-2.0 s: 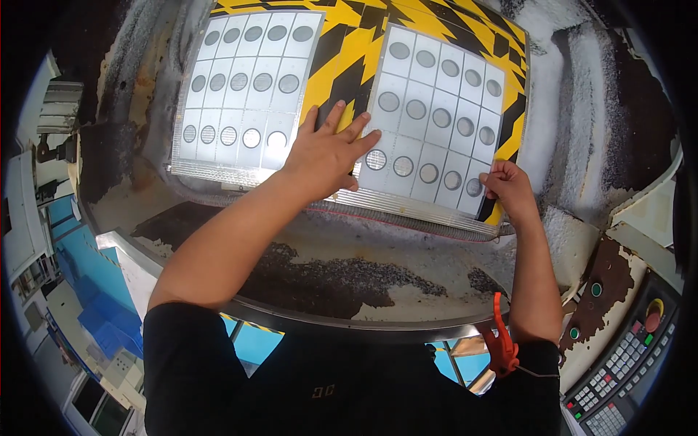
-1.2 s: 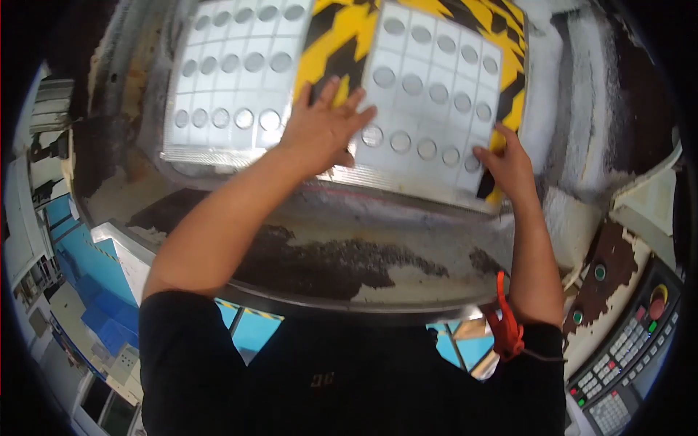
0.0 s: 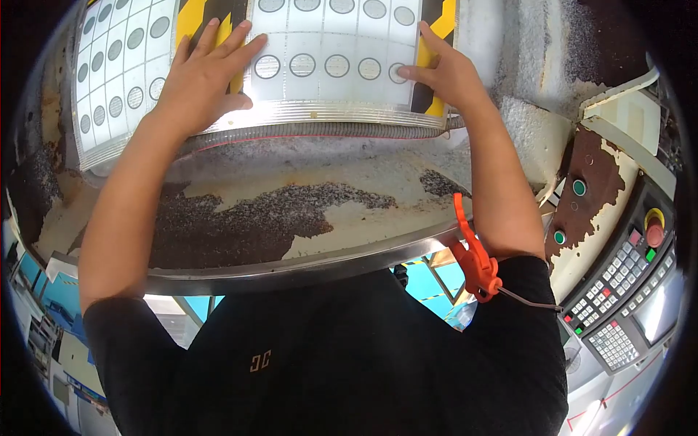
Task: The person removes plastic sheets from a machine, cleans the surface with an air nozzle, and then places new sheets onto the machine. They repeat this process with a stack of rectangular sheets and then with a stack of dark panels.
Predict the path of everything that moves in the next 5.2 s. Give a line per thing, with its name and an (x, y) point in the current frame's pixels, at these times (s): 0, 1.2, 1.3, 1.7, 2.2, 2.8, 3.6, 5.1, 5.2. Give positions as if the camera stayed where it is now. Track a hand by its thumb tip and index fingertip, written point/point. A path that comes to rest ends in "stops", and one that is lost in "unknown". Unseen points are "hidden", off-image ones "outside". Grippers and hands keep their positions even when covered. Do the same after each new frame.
left hand: (236, 94)/(260, 39) (242, 79)/(267, 34) (245, 75)/(267, 30) (243, 89)/(263, 40) (243, 88)/(265, 37) (242, 90)/(264, 39) (270, 208)/(291, 144) (372, 325)/(370, 314) (374, 327)/(373, 316)
right hand: (402, 72)/(423, 28) (408, 70)/(424, 26) (408, 70)/(424, 26) (411, 73)/(426, 28) (565, 164)/(569, 162) (579, 185)/(582, 189) (559, 314)/(571, 321) (345, 357)/(342, 354) (346, 357)/(343, 353)

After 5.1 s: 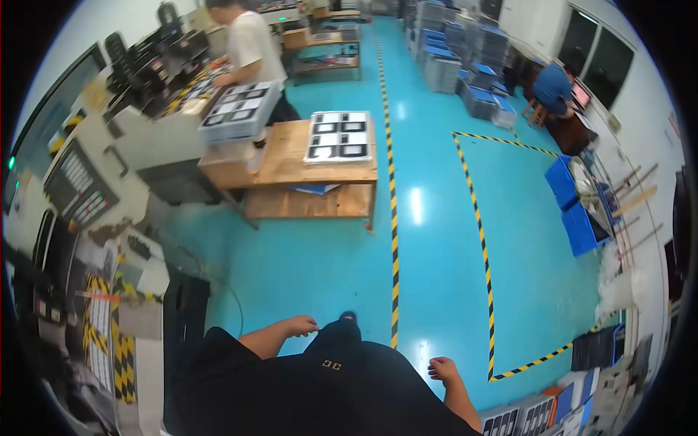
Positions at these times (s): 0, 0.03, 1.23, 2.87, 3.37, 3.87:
left hand: (319, 328)/(316, 326) (326, 324)/(323, 322) (394, 157)/(391, 163) (374, 48)/(373, 51) (379, 43)/(379, 46) (367, 34)/(367, 36)
right hand: (429, 360)/(427, 362) (428, 358)/(426, 360) (480, 171)/(481, 174) (430, 66)/(432, 68) (419, 48)/(419, 49) (402, 36)/(403, 37)

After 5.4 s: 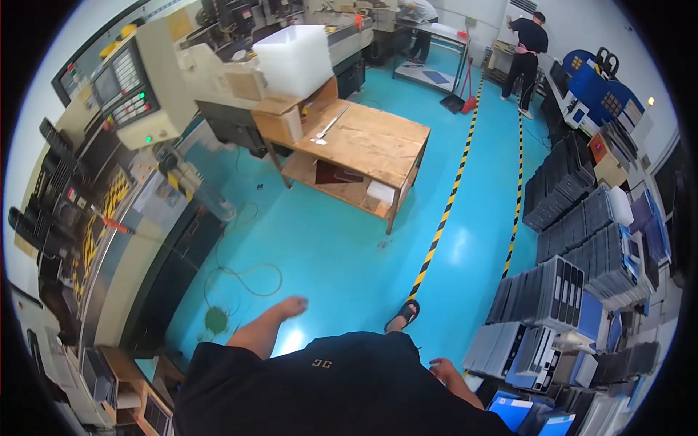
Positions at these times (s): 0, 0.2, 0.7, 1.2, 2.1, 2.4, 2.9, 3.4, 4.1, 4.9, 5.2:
orange air blow gun: (359, 21) (359, 21) (359, 21) (359, 21) (359, 21) (359, 21) (360, 22) (351, 4) (335, 13) (322, 15) (315, 18)
left hand: (306, 309)/(306, 305) (319, 328)/(318, 328) (378, 219)/(378, 221) (393, 167)/(392, 171) (407, 116)/(406, 119) (384, 92)/(383, 95) (386, 99)/(384, 102) (357, 91)/(358, 94) (352, 85)/(352, 89) (355, 98)/(355, 102) (357, 102)/(357, 105)
right hand: (428, 369)/(428, 362) (459, 319)/(457, 312) (476, 240)/(476, 243) (493, 197)/(493, 202) (469, 103)/(471, 105) (433, 89)/(437, 93) (359, 29)/(360, 32) (354, 7)/(353, 9) (344, 18)/(347, 16) (330, 24)/(330, 22) (320, 30)/(321, 30)

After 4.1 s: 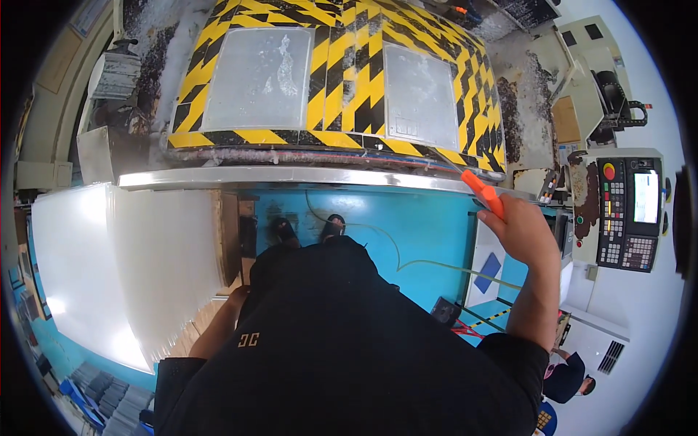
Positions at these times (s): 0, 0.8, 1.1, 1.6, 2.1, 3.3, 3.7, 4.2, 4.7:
orange air blow gun: (483, 193) (371, 172) (267, 171) (308, 174) (357, 166) (252, 148) (263, 68) (299, 141) (330, 52)
right hand: (484, 215)/(504, 215) (391, 193)/(416, 180) (301, 184)/(327, 169) (340, 190)/(367, 176) (374, 187)/(400, 176) (273, 161)/(287, 139) (269, 86)/(291, 73) (317, 157)/(329, 140) (329, 68)/(346, 62)

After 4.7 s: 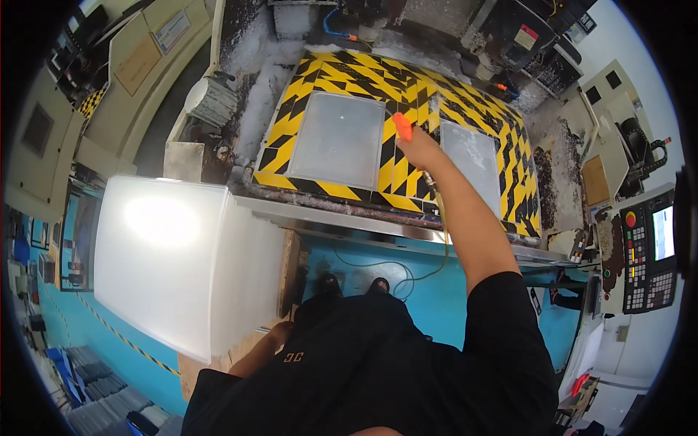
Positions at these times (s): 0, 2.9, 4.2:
orange air blow gun: (402, 126) (438, 198) (509, 195)
left hand: (296, 329)/(298, 326) (291, 327)/(298, 326) (310, 325)/(316, 319)
right hand: (399, 140)/(412, 136) (433, 217)/(447, 208) (503, 204)/(512, 206)

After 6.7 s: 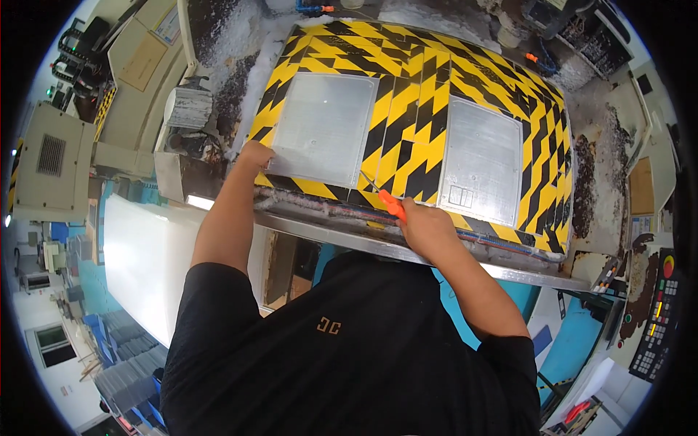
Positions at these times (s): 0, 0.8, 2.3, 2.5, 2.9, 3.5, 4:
orange air blow gun: (393, 205) (378, 202) (571, 287) stops
clear plastic sheet: (322, 128) (325, 125) (463, 139) (489, 161) (490, 164) stops
left hand: (272, 153)/(267, 160) (267, 152)/(263, 157) (399, 162)/(396, 143) (436, 171)/(436, 156) (449, 182)/(443, 179) (447, 191)/(433, 181) (443, 191)/(437, 190)
right hand: (401, 221)/(410, 210) (398, 218)/(405, 208) (564, 225)/(577, 213) (534, 202)/(538, 194) (516, 201)/(517, 203) (518, 206)/(516, 201) (515, 205)/(510, 207)

